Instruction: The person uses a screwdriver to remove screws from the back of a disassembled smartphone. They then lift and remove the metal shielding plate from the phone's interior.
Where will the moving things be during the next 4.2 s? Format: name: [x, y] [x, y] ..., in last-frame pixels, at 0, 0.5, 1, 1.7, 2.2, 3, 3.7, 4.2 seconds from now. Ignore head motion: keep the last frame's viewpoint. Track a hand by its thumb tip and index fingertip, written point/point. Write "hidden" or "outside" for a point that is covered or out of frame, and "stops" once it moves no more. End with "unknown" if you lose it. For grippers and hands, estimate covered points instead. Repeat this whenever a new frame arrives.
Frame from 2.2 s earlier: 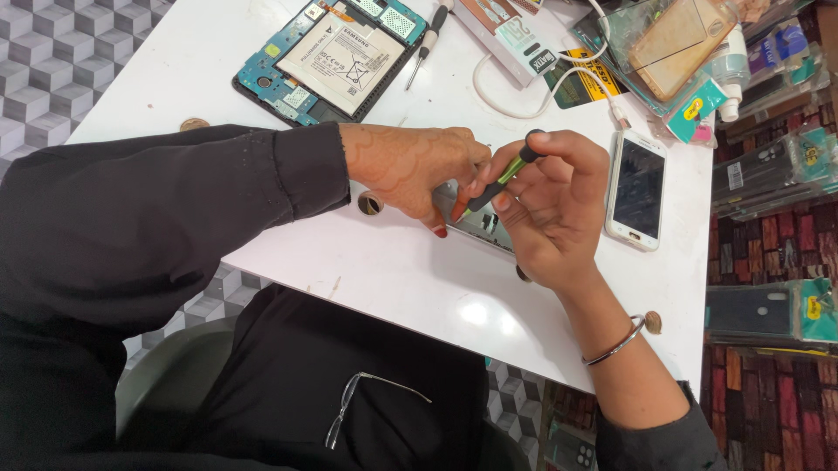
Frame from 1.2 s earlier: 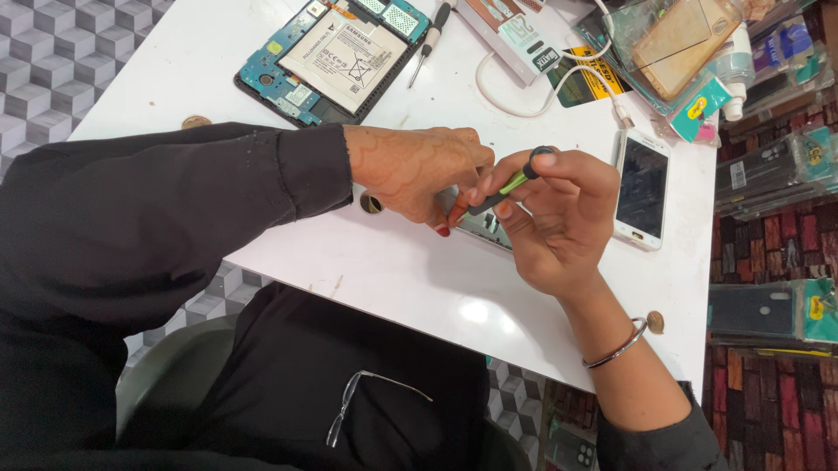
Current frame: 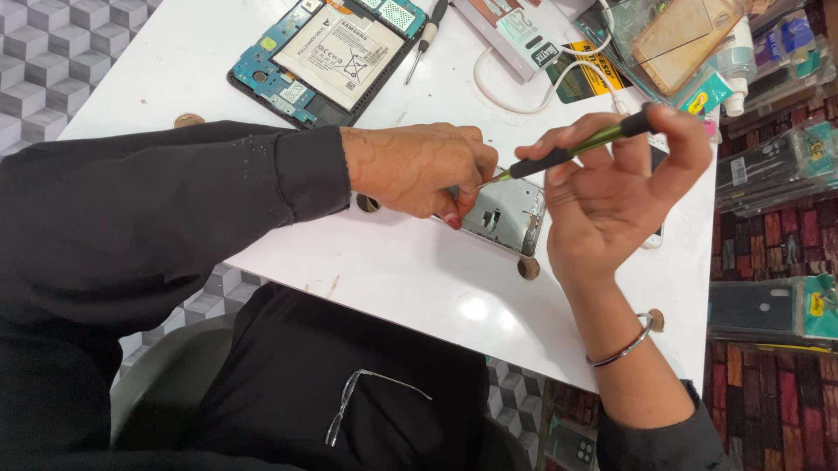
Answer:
green and black screwdriver: [576, 148] [601, 145] [579, 120] [572, 115] [559, 112] [527, 115] [544, 121] [512, 164]
disassembled silver smartphone: [474, 205] [467, 198] [467, 198] [467, 198] [467, 198] [467, 198] [467, 198] [455, 200]
left hand: [454, 230]/[454, 220] [462, 219]/[456, 218] [482, 122]/[481, 115] [437, 104]/[442, 96] [443, 110]/[459, 102] [469, 95]/[480, 83] [466, 156]/[468, 123] [426, 240]/[480, 182]
right hand: [549, 163]/[645, 131] [582, 148]/[678, 138] [557, 127]/[640, 97] [556, 124]/[624, 88] [546, 124]/[602, 80] [514, 124]/[572, 80] [528, 139]/[596, 81] [507, 177]/[554, 127]

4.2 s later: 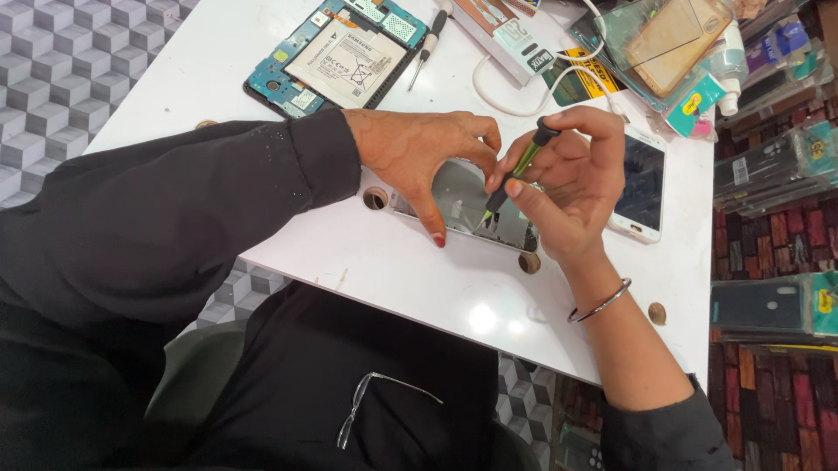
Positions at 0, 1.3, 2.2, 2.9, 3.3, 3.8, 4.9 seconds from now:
green and black screwdriver: [519, 167] [523, 200] [521, 175] [515, 182] [510, 189] [504, 172] [497, 167]
left hand: [438, 242]/[487, 186] [436, 240]/[473, 205] [438, 241]/[473, 207] [438, 239]/[474, 205] [440, 238]/[475, 203] [436, 229]/[470, 196] [437, 224]/[466, 200]
right hand: [514, 179]/[558, 131] [540, 197]/[566, 176] [509, 184]/[553, 143] [507, 190]/[557, 149] [511, 213]/[541, 162] [500, 189]/[542, 138] [488, 197]/[526, 131]

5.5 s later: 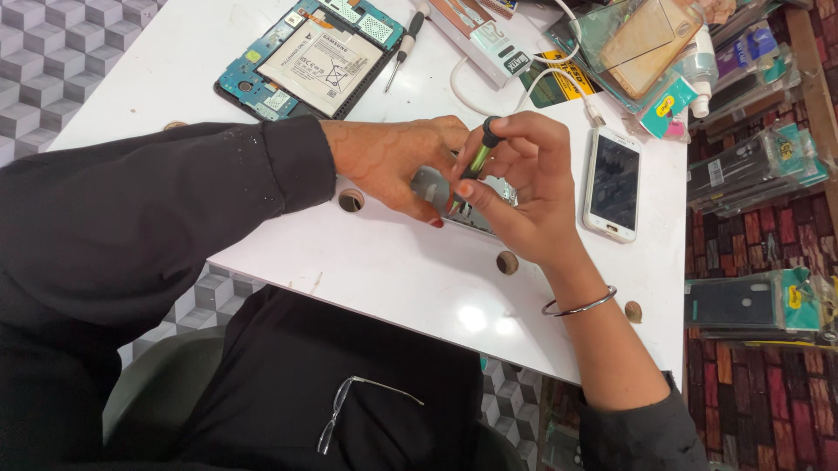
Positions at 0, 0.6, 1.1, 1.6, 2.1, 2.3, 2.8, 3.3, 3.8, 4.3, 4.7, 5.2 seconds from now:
green and black screwdriver: [475, 164] [488, 154] [571, 113] [543, 122] [538, 123] [536, 123] [534, 125] stops
left hand: [434, 228]/[450, 207] [448, 226]/[452, 213] [447, 214]/[440, 210] [446, 215]/[448, 206] [434, 240]/[441, 215] [442, 234]/[438, 217] [453, 227]/[446, 220] [455, 219]/[450, 208] [460, 199]/[457, 187] [446, 217]/[443, 200] [446, 215]/[442, 208] [450, 132]/[455, 109]
right hand: [460, 185]/[497, 131] [485, 161]/[528, 107] [560, 120]/[631, 81] [535, 127]/[584, 93] [531, 128]/[577, 93] [528, 129]/[574, 94] [527, 132]/[569, 95] stops

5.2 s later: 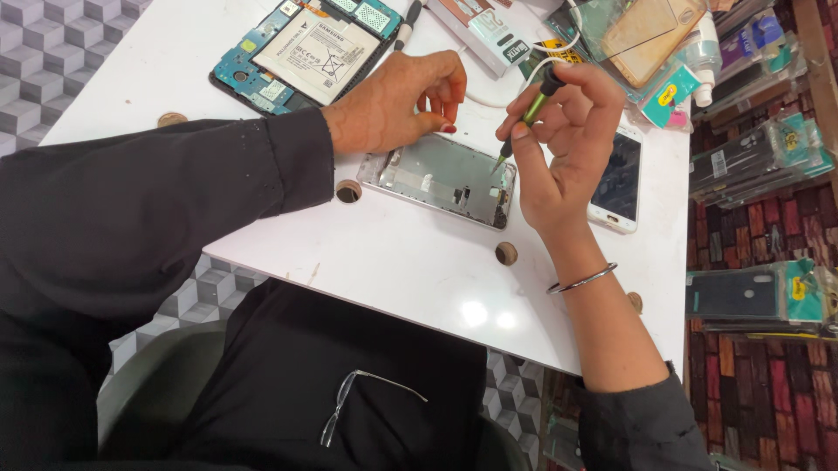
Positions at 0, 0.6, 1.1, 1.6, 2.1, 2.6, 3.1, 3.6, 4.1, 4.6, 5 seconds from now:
green and black screwdriver: [526, 118] [526, 133] [516, 144] [514, 144] [513, 141] [526, 139] [517, 144] [514, 145] [516, 146] [514, 146] [506, 150]
left hand: [446, 123]/[450, 100] [444, 78]/[442, 59] [416, 64]/[417, 53] [396, 83]/[419, 62] [444, 99]/[470, 96] [435, 146]/[432, 105] [433, 168]/[436, 125] stops
right hand: [521, 124]/[561, 85] [523, 139]/[568, 91] [513, 148]/[559, 101] [511, 146]/[557, 100] [513, 146]/[553, 96] [526, 141]/[574, 92] [516, 146]/[561, 99] [513, 148]/[557, 105] [512, 149]/[558, 107] [512, 149]/[559, 108] [504, 155]/[543, 114]

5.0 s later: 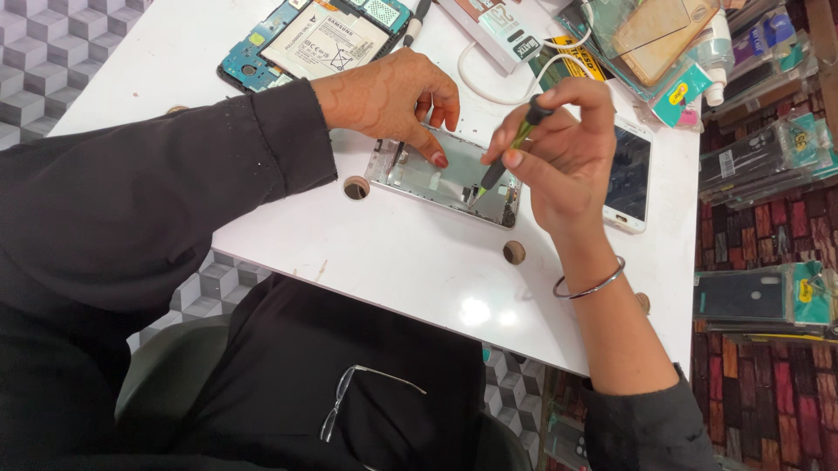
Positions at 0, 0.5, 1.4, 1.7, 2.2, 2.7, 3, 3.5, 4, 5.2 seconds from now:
green and black screwdriver: [511, 148] [510, 168] [506, 158] [507, 155] [507, 153] [507, 152] [507, 147] [506, 136] [509, 137] [546, 109]
left hand: [439, 172]/[439, 129] [438, 171]/[438, 129] [440, 172]/[439, 131] [440, 173]/[439, 133] [441, 170]/[444, 132] [448, 222]/[460, 201] [439, 224]/[448, 208] [446, 220]/[454, 213] [452, 219]/[457, 210] [468, 214]/[458, 205]
right hand: [509, 153]/[548, 112] [521, 173]/[539, 150] [537, 146]/[538, 116] [514, 156]/[546, 89] [506, 162]/[537, 108] [536, 148]/[544, 102] [502, 150]/[546, 94] [489, 147]/[540, 94] [500, 146]/[542, 102] [541, 112]/[580, 68]

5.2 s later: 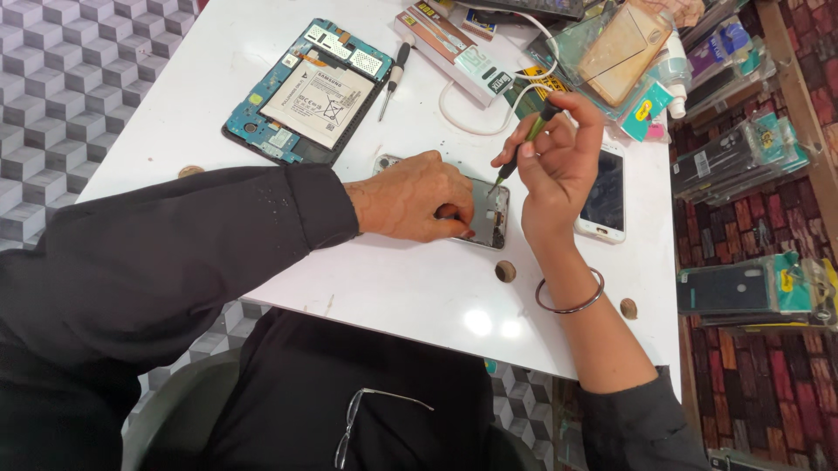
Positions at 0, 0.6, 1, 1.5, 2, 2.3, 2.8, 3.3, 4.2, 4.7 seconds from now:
green and black screwdriver: [526, 140] [517, 142] [516, 141] [506, 145] [506, 144] [506, 144] [505, 144] [507, 143] [526, 142] [529, 152]
left hand: [464, 237]/[454, 229] [465, 236]/[457, 230] [464, 218]/[462, 213] [465, 210]/[458, 210] [451, 250]/[444, 235] [448, 242]/[446, 233] [446, 242]/[446, 227] [447, 244]/[461, 204] [438, 219]/[440, 208] [455, 203]/[443, 180]
right hand: [523, 143]/[553, 105] [512, 143]/[535, 105] [510, 144]/[530, 105] [500, 144]/[514, 108] [501, 145]/[515, 103] [501, 145]/[513, 108] [500, 143]/[513, 107] [501, 145]/[515, 103] [522, 139]/[547, 102] [529, 138]/[558, 102]

